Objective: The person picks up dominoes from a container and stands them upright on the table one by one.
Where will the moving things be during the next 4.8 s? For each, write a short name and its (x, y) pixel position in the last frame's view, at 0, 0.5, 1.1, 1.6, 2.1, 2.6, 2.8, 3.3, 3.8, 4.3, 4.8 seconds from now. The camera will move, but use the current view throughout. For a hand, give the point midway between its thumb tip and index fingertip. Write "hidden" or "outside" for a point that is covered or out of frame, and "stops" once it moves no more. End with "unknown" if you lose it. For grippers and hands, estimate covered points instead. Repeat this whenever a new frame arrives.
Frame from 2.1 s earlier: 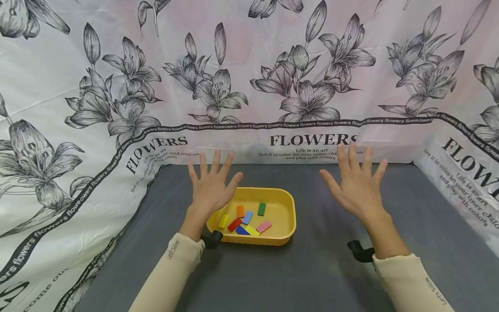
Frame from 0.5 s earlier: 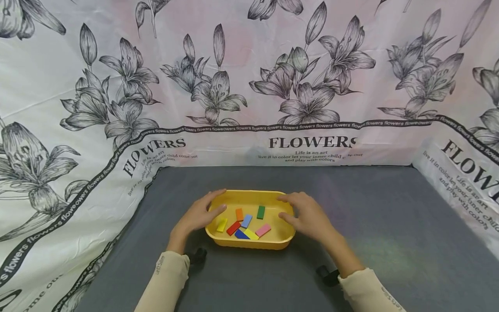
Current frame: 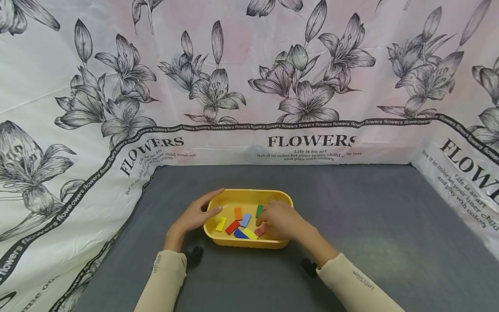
pink domino: (260, 231) (259, 230) (262, 220) (289, 195) (310, 207) (312, 216) stops
right hand: (263, 229) (261, 232) (262, 222) (290, 195) (312, 208) (314, 216) (315, 216) (316, 214) (298, 203) (268, 215) (253, 231)

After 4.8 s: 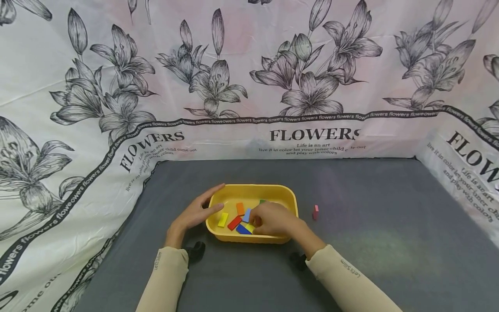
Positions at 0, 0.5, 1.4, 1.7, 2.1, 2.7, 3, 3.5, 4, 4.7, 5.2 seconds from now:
yellow domino: (249, 228) (250, 227) (250, 224) (249, 224) (248, 226) (250, 226) (255, 216) (290, 191) (318, 192) (327, 210) (326, 212)
right hand: (256, 227) (252, 228) (251, 224) (251, 225) (253, 226) (253, 228) (258, 215) (291, 192) (319, 192) (328, 208) (328, 211)

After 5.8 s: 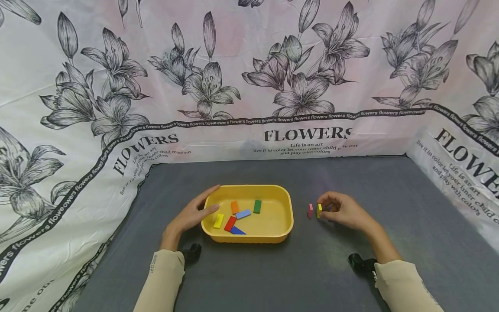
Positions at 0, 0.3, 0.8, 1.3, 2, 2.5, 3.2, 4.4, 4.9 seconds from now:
green domino: (257, 206) (257, 206) (257, 206) (257, 206) (257, 209) (257, 209) (257, 212) (263, 196) (283, 191)
right hand: (322, 210) (322, 207) (303, 198) (273, 201) (260, 208) (258, 211) (259, 215) (264, 198) (285, 191)

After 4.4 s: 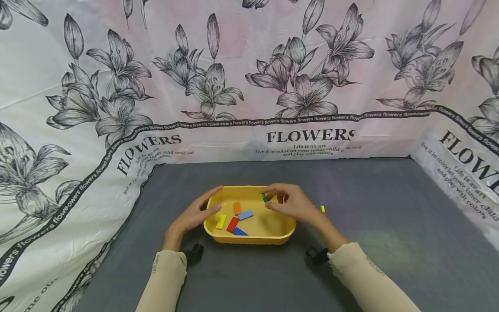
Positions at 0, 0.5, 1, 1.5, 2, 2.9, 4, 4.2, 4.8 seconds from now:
green domino: (266, 198) (286, 192) (313, 190) (332, 198) (331, 209) (331, 212) hidden hidden (331, 213)
right hand: (267, 199) (287, 192) (316, 188) (335, 196) (334, 207) (333, 212) (311, 200) (292, 201) (259, 216)

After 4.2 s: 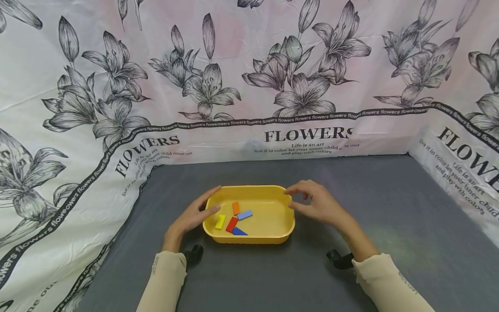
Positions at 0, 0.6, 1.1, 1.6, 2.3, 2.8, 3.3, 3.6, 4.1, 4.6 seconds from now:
dark blue domino: (239, 232) (239, 232) (239, 232) (237, 231) (238, 229) (244, 224) (251, 211) (258, 206) (279, 198) (317, 191)
right hand: (291, 200) (258, 215) (242, 228) (240, 232) (240, 232) (246, 227) (252, 212) (260, 208) (280, 198) (317, 190)

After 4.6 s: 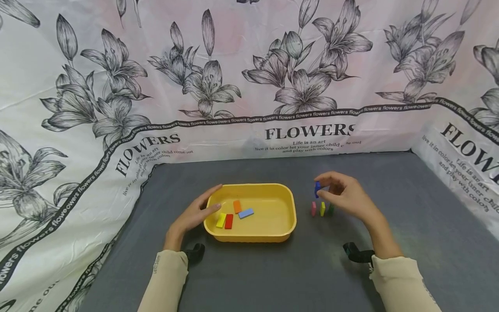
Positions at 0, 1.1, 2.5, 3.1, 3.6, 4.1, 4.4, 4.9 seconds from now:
dark blue domino: (318, 189) (339, 207) stops
right hand: (319, 188) (341, 206) (341, 208) (324, 193) (277, 201) (254, 209) (248, 210) (244, 214)

